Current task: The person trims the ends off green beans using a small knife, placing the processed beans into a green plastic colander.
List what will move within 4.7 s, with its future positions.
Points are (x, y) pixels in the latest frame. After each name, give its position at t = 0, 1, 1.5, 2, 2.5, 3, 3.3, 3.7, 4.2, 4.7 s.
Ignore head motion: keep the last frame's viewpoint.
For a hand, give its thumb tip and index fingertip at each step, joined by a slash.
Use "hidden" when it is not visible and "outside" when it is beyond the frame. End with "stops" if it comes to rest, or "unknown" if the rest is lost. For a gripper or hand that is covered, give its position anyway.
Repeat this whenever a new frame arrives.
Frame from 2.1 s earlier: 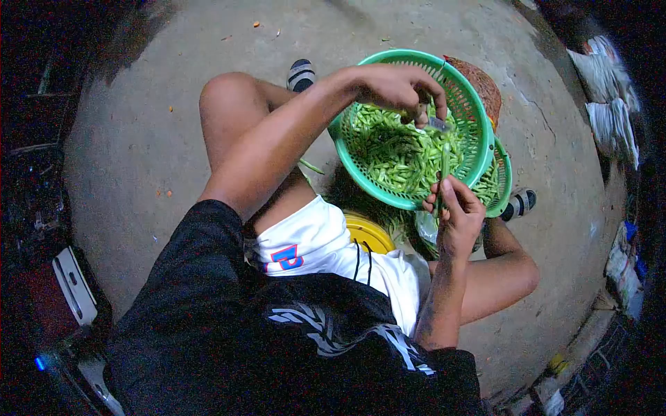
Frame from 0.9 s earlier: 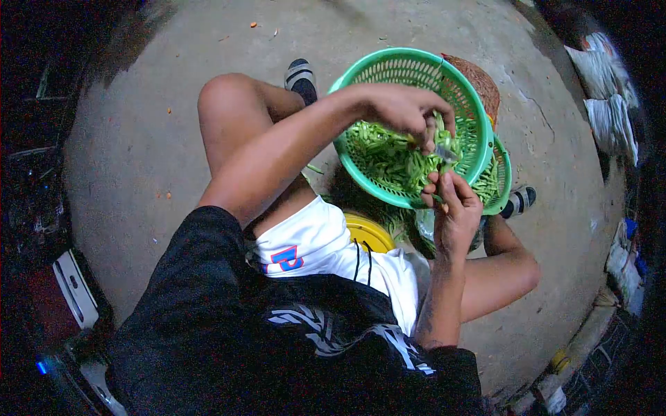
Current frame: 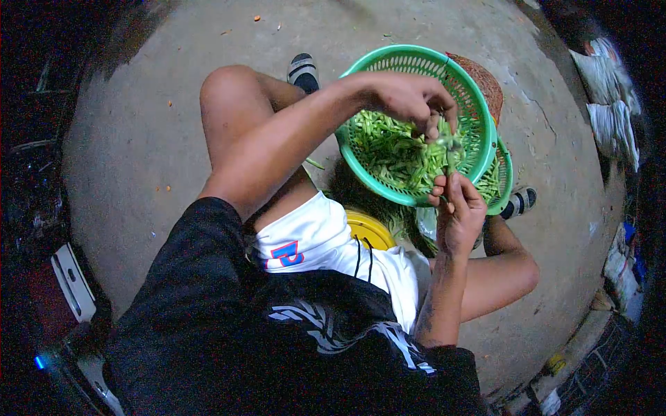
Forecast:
small knife with yellow handle: (440, 140) (443, 146) (446, 158) (446, 161) (445, 165) (363, 76) (356, 55) (358, 83) (359, 67) (436, 112)
left hand: (433, 143)/(450, 136) (430, 149)/(451, 143) (435, 155)/(451, 150) (434, 158)/(454, 154) (437, 163)/(456, 158) (412, 131)/(438, 114) (421, 106)/(438, 85) (424, 123)/(446, 124) (428, 118)/(435, 117) (435, 118)/(421, 108)
right hand: (457, 177)/(447, 172) (457, 175)/(449, 170) (452, 173)/(442, 171) (460, 173)/(452, 166) (458, 177)/(451, 167) (476, 169)/(476, 165) (550, 157)/(547, 157) (468, 185)/(472, 162) (470, 179)/(477, 175) (505, 163)/(507, 161)

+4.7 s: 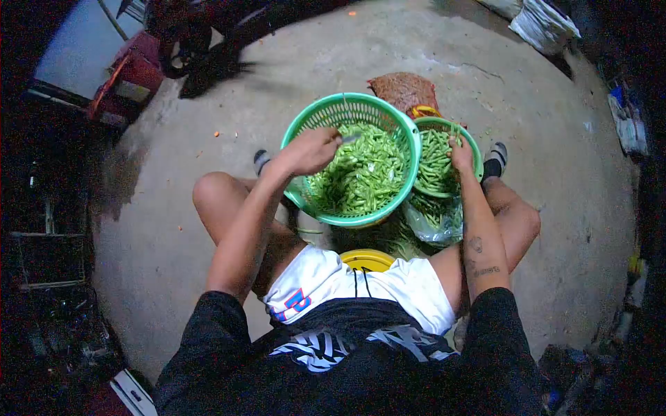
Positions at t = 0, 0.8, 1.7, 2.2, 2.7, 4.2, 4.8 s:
small knife with yellow handle: (342, 140) (351, 149) (353, 158) (340, 143) (356, 163) (366, 172) (348, 160)
bunch of green beans: (457, 139) (386, 179) (391, 195) (395, 192) (389, 193) (390, 207) (387, 205)
left hand: (341, 145)/(334, 144) (347, 154)/(355, 143) (346, 161)/(356, 147) (337, 152)/(347, 140) (349, 170)/(361, 154) (354, 175)/(369, 162) (346, 171)/(359, 157)
right hand: (449, 134)/(454, 131) (382, 162)/(373, 170) (391, 178)/(383, 184) (393, 175)/(386, 180) (386, 173)/(380, 177) (384, 170)/(373, 172) (379, 170)/(369, 172)

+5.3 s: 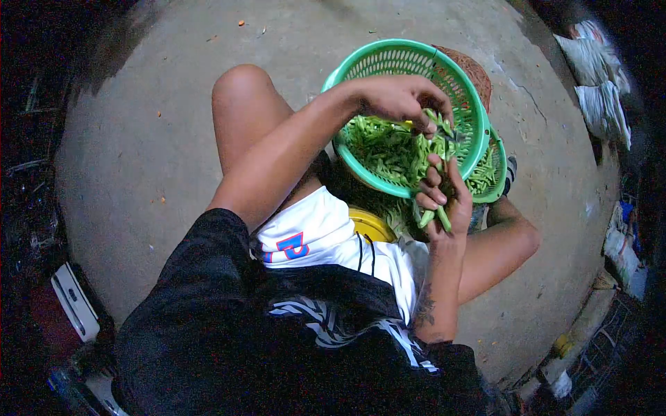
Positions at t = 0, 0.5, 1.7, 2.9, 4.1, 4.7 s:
small knife with yellow handle: (439, 130) (436, 135) (438, 144) (437, 133) (439, 160) (430, 129)
left hand: (433, 137)/(451, 132) (428, 131)/(440, 121) (427, 142)/(444, 133) (425, 132)/(435, 124) (424, 155)/(441, 148) (422, 132)/(448, 129)
right hand: (452, 161)/(434, 161) (455, 172)/(443, 173) (452, 170)/(438, 168) (450, 169)/(441, 172) (452, 167)/(451, 171) (457, 155)/(451, 151)

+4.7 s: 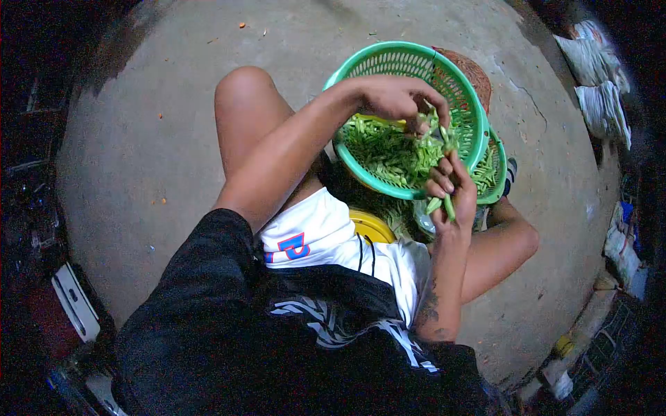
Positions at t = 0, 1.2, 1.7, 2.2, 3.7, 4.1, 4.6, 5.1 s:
small knife with yellow handle: (430, 130) (433, 135) (427, 122) (431, 135) (439, 148) (438, 143) (435, 147) (431, 122)
bunch of green beans: (445, 197) (438, 179) (436, 186) (439, 188) (444, 198) (443, 198) (443, 195) (447, 193)
left hand: (422, 133)/(448, 130) (427, 134)/(442, 129) (422, 126)/(437, 116) (423, 135)/(440, 123) (430, 152)/(448, 143) (432, 150)/(450, 140) (430, 152)/(447, 142) (428, 125)/(446, 116)
right hand: (457, 156)/(451, 151) (448, 147)/(439, 139) (447, 161)/(432, 157) (451, 165)/(438, 160) (456, 165)/(446, 161) (452, 166)/(444, 160) (451, 166)/(446, 155) (460, 162)/(445, 142)

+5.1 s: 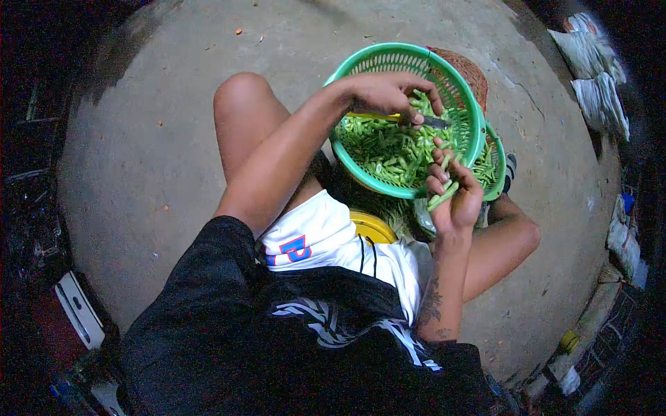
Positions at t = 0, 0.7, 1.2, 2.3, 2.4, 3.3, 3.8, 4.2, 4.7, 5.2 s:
small knife with yellow handle: (426, 121) (432, 138) (433, 143) (430, 144) (428, 149) (434, 147) (428, 129) (433, 142) (432, 123) (427, 120)
left hand: (423, 124)/(440, 114) (426, 143)/(438, 139) (428, 147)/(444, 143) (421, 145)/(439, 142) (420, 148)/(438, 144) (425, 149)/(442, 139) (424, 137)/(444, 132) (425, 144)/(443, 133) (423, 134)/(440, 121) (423, 127)/(438, 118)
right hand: (456, 159)/(441, 140) (445, 156)/(435, 153) (451, 159)/(440, 155) (446, 162)/(425, 153) (448, 159)/(426, 152) (447, 168)/(432, 166) (448, 166)/(436, 163) stops

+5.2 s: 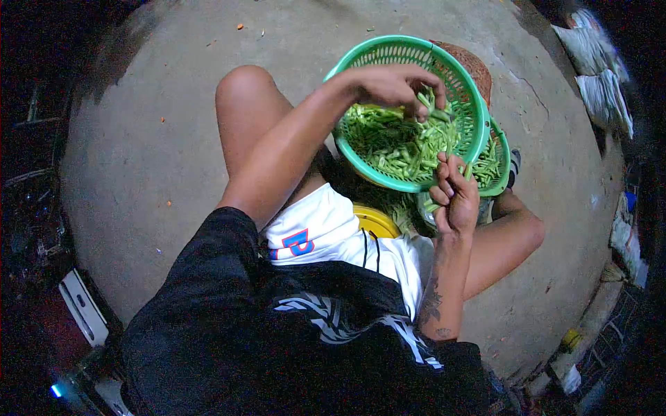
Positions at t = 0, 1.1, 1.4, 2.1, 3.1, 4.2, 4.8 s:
small knife with yellow handle: (431, 112) (431, 118) (432, 120) (441, 103) (441, 120) (436, 125) (440, 138)
left hand: (426, 120)/(442, 111) (422, 121)/(443, 111) (427, 120)/(451, 101) (438, 108)/(445, 98) (436, 125)/(447, 119) (433, 131)/(447, 124) (430, 137)/(450, 129)
right hand: (455, 159)/(444, 157) (460, 150)/(438, 133) (459, 155)/(441, 147) (465, 156)/(457, 139) (456, 167)/(449, 163) stops

